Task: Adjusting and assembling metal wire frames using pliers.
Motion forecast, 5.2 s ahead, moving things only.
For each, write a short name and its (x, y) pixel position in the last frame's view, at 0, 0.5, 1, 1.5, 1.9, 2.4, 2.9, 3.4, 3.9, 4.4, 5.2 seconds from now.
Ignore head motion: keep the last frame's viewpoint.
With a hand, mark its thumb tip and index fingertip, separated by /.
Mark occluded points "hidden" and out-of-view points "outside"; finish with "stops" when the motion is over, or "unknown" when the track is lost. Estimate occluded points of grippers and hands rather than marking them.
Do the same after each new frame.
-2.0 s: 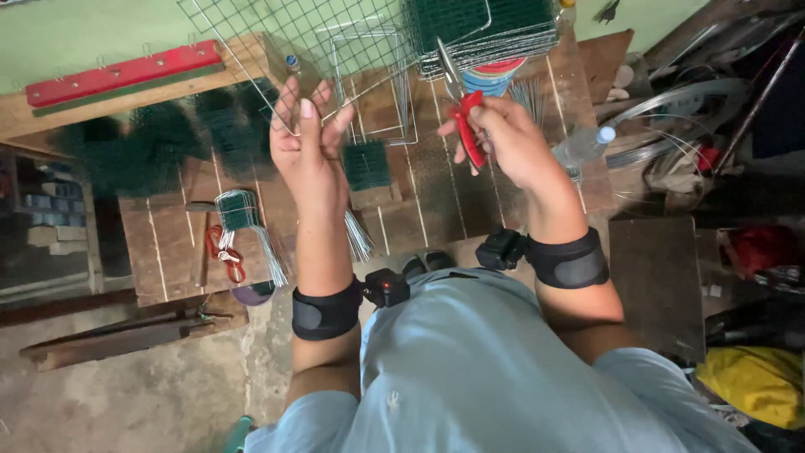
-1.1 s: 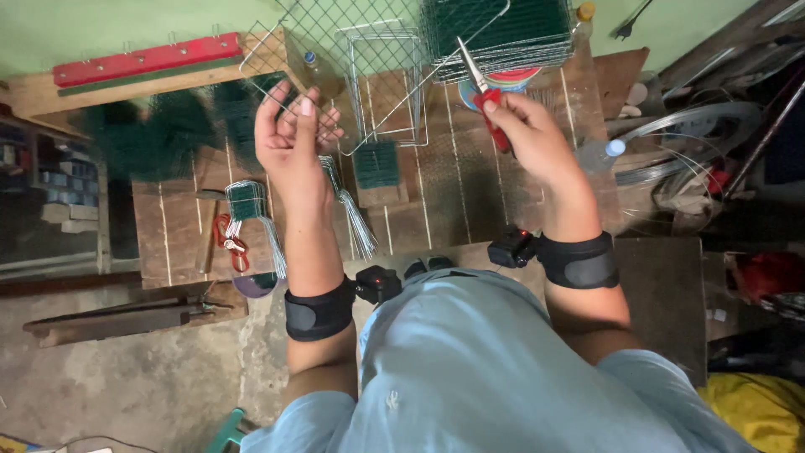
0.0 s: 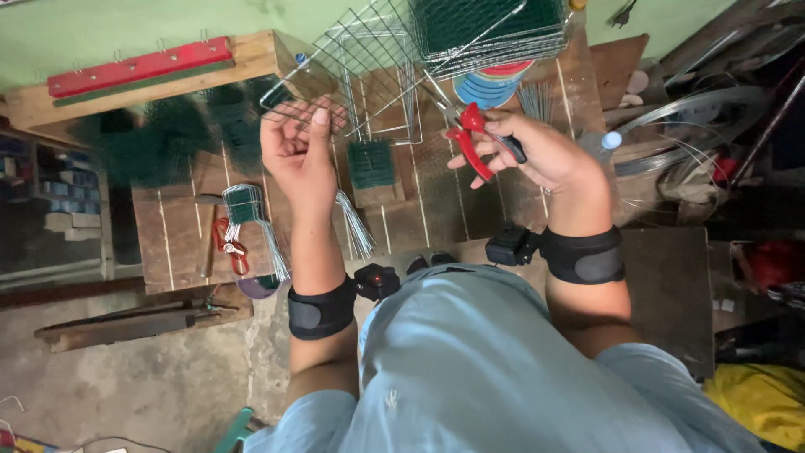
red-handled long-nose pliers: (464, 123) (464, 119) (464, 117) (460, 111) (465, 113) (475, 115) (464, 108) (461, 99) (462, 93) (459, 100) (453, 95)
wire frame with green mesh panel: (381, 53) (383, 50) (387, 54) (374, 50) (328, 47) (325, 48) (336, 47) (349, 42) (344, 42) (334, 46) (299, 34)
left hand: (320, 112)/(306, 111) (323, 108)/(307, 103) (327, 106)/(310, 104) (326, 107)/(311, 101) (300, 108)/(277, 106) (293, 110)/(269, 107) (300, 113)/(276, 108) (314, 110)/(292, 109) (315, 105)/(292, 104) (311, 103)/(287, 98) (295, 109)/(268, 109)
right hand: (490, 121)/(459, 119) (492, 119)/(461, 130) (493, 116)/(461, 125) (484, 112)/(448, 125) (491, 117)/(454, 112) (514, 111)/(456, 114) (504, 103)/(445, 118) (502, 83)/(448, 114) (503, 79)/(492, 117) (498, 93)/(445, 109) (494, 97)/(434, 108)

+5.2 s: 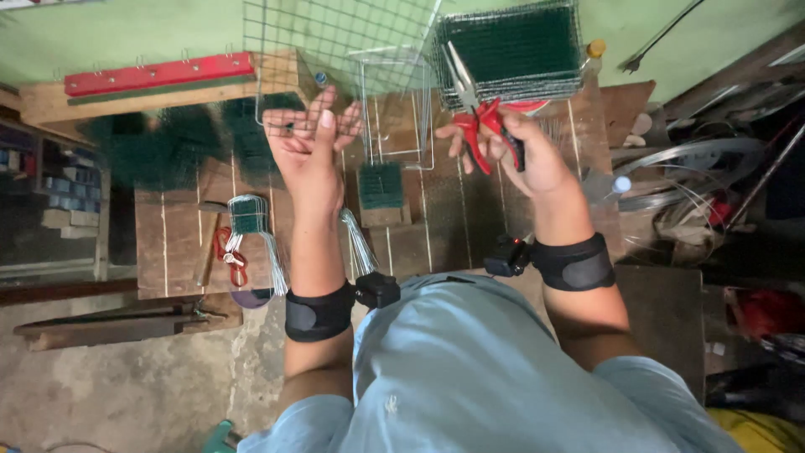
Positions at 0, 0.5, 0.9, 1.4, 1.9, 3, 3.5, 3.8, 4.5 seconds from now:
red-handled long-nose pliers: (475, 113) (480, 110) (479, 122) (482, 120) (487, 134) (475, 128) (475, 123) (483, 124) (486, 130)
wire frame with green mesh panel: (337, 48) (354, 50) (364, 57) (369, 63) (380, 64) (387, 71) (411, 86) (407, 82) (381, 73)
left hand: (326, 115)/(299, 114) (335, 117)/(309, 116) (338, 122)/(316, 120) (343, 123)/(320, 121) (340, 120)/(318, 115) (344, 130)/(323, 129) (355, 137)/(339, 141) (357, 133)/(342, 131) (343, 118)/(328, 115)
right hand: (514, 117)/(456, 124) (492, 127)/(472, 117) (510, 115)/(463, 132) (512, 113)/(490, 145) (516, 127)/(472, 129) (500, 126)/(470, 123) (494, 124)/(475, 134) (494, 130)/(473, 141) (503, 142)/(486, 152)

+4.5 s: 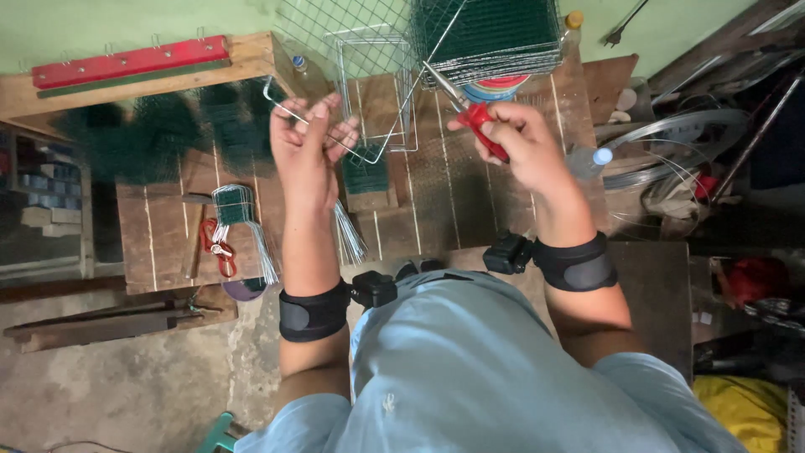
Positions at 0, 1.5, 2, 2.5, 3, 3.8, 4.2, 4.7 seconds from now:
red-handled long-nose pliers: (472, 115) (490, 110) (481, 110) (483, 108) (486, 105) (475, 100) (478, 105) (484, 110)
wire frame with green mesh panel: (358, 57) (385, 57) (393, 63) (398, 60) (397, 60) (387, 68) (395, 74) (397, 77)
left hand: (320, 107)/(304, 104) (330, 109)/(323, 101) (337, 113)/(328, 105) (343, 114)/(332, 102) (357, 119)/(338, 107) (356, 130)/(326, 126) (358, 134)/(333, 129) (356, 138)/(328, 110)
right hand: (489, 126)/(472, 138) (516, 131)/(487, 124) (505, 136)/(486, 132) (505, 133)/(479, 121) (506, 130)/(481, 112) (486, 129)/(475, 118) (484, 127)/(474, 118) (487, 134)/(478, 118)

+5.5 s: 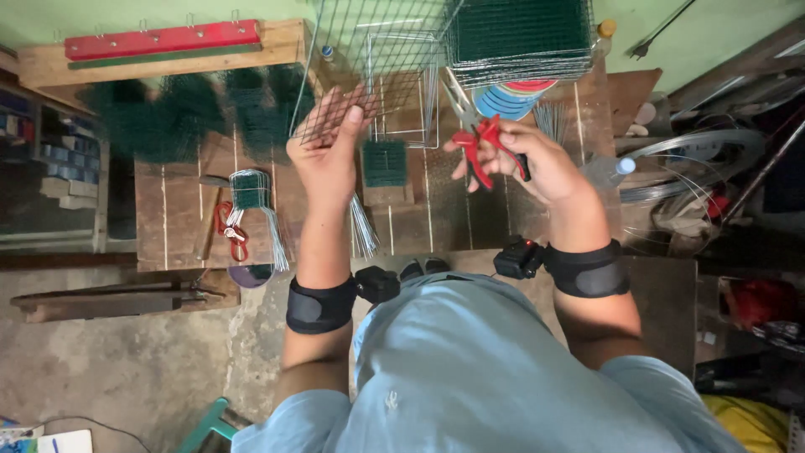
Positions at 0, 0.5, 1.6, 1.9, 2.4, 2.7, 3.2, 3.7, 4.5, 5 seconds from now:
red-handled long-nose pliers: (475, 130) (467, 126) (463, 135) (467, 153) (456, 131) (455, 128) (459, 126) (459, 127) (461, 123) (468, 132)
wire frame with green mesh panel: (371, 53) (371, 53) (350, 60) (375, 57) (371, 53) (397, 60) (412, 71) (435, 79) (399, 59) (359, 51)
left hand: (354, 113)/(340, 87) (357, 113)/(349, 90) (341, 108)/(311, 83) (336, 114)/(314, 79) (349, 116)/(334, 93) (365, 120)/(353, 102) (375, 125)/(370, 106) (382, 132)/(385, 112) (368, 116)/(358, 96) (336, 104)/(313, 76)
right hand: (505, 132)/(461, 137) (499, 119)/(456, 132) (488, 126)/(453, 140) (498, 146)/(459, 169) (481, 129)/(452, 133) (478, 125)/(452, 132) (478, 123)/(454, 136) (477, 121)/(458, 134) (468, 132)/(466, 144) (477, 142)/(467, 148)

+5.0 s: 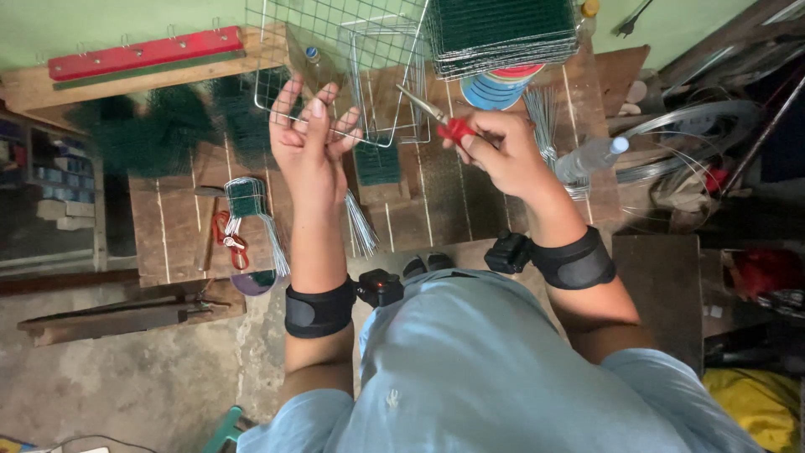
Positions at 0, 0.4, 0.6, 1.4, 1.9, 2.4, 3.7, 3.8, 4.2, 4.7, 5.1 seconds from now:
red-handled long-nose pliers: (453, 127) (453, 142) (469, 140) (493, 115) (543, 91) (486, 121) (457, 129) (458, 130) (468, 137) (463, 134) (458, 130)
wire frame with green mesh panel: (337, 53) (339, 62) (344, 66) (371, 70) (340, 50) (258, 54) (310, 73) (297, 62) (257, 49) (240, 57) (293, 67)
left hand: (317, 108)/(293, 81) (315, 114)/(286, 83) (321, 119)/(287, 88) (392, 164)/(340, 107) (363, 130)/(355, 113) (344, 113)/(315, 102) (356, 126)/(342, 123) (353, 125)/(336, 123) (342, 121)/(299, 95) (338, 117)/(299, 89) (353, 122)/(337, 96)
right hand: (463, 137)/(452, 144) (479, 156)/(460, 159) (497, 155)/(482, 159) (465, 142)/(472, 117) (525, 113)/(528, 99) (503, 140)/(493, 144) (484, 116)/(472, 150) (484, 117)/(475, 148) (494, 122)/(454, 150) (493, 136)/(450, 133) (484, 138)/(444, 141)

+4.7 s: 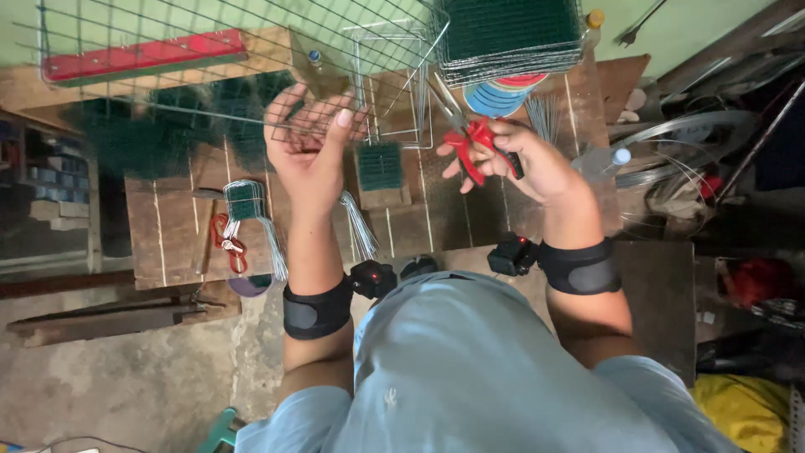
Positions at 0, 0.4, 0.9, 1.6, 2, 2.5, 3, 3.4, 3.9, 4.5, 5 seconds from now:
red-handled long-nose pliers: (468, 133) (463, 129) (467, 125) (479, 122) (484, 124) (494, 132) (489, 122) (470, 133) (469, 135) (461, 130) (461, 129)
wire frame with green mesh panel: (245, 53) (299, 64) (322, 68) (346, 68) (293, 40) (345, 43) (274, 41) (310, 53) (312, 62) (397, 121) (401, 143)
left hand: (343, 115)/(305, 86) (358, 120)/(342, 94) (361, 124)/(351, 99) (373, 124)/(367, 103) (362, 114)/(335, 79) (327, 100)/(301, 62) (316, 104)/(278, 93) (342, 112)/(307, 102) (342, 114)/(312, 106) (371, 136)/(353, 126) (367, 130)/(352, 132)
right hand: (498, 135)/(455, 133) (489, 137)/(448, 140) (490, 134)/(457, 139) (500, 132)/(479, 148) (503, 136)/(479, 142) (509, 147)/(488, 145) (526, 131)/(477, 134) (508, 129)/(459, 129) (502, 130)/(458, 141) (497, 125)/(446, 133) (496, 121)/(452, 139)

